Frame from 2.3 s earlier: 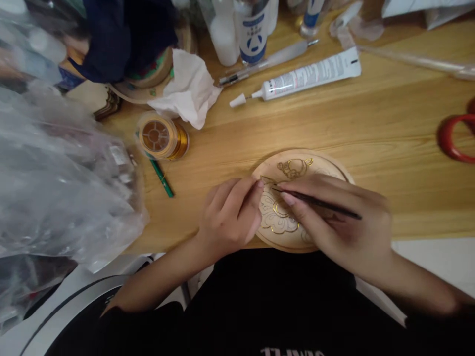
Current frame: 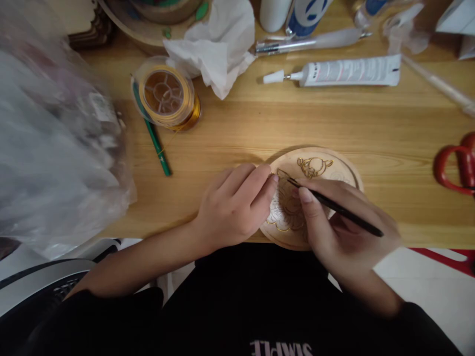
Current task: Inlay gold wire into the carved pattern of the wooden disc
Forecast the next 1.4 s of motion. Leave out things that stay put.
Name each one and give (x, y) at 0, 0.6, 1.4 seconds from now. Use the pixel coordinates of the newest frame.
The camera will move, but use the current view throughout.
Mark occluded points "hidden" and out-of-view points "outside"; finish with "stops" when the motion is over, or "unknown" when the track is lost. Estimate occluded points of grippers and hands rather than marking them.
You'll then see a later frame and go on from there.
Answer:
black tweezers: (334, 207) (323, 205) hidden

